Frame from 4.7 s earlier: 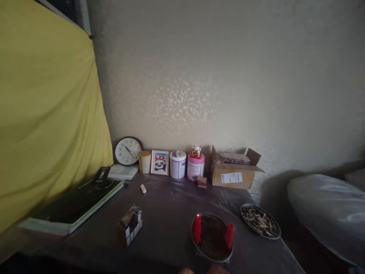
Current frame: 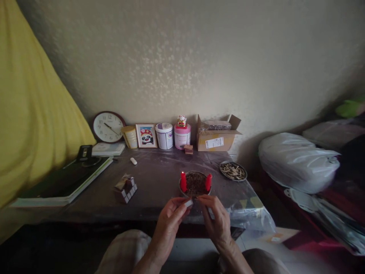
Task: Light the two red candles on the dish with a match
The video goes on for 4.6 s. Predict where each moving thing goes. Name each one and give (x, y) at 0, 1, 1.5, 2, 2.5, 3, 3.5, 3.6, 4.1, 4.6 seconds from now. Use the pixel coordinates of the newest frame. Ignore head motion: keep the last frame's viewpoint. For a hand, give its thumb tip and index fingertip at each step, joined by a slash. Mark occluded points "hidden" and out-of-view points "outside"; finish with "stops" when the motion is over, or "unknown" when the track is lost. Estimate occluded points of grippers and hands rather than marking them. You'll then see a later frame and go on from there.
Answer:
wooden matchstick: (196, 199) (223, 185) (220, 181) (217, 173) (216, 175) stops
left hand: (185, 203)/(187, 200) (180, 202)/(182, 200) (179, 201)/(181, 200) stops
right hand: (204, 206)/(198, 203) (228, 188)/(228, 190) (227, 184)/(226, 185) (221, 176)/(220, 177) (221, 177)/(222, 177) (220, 178)/(221, 180) stops

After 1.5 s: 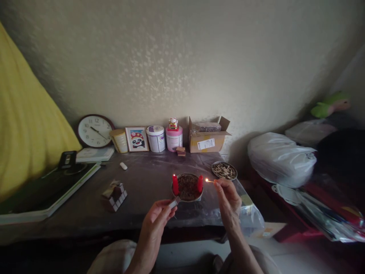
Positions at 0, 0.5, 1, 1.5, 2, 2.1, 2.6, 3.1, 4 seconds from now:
wooden matchstick: (210, 181) (207, 174) (206, 175) (206, 177) (206, 177) (206, 177) (206, 177) (206, 177) (264, 177)
right hand: (217, 184)/(216, 185) (211, 176)/(210, 178) (211, 177)/(212, 177) (211, 179)/(211, 180) (211, 179)/(211, 179) (210, 179)/(211, 179) (211, 179)/(211, 180) (211, 179)/(211, 180) (265, 179)/(260, 183)

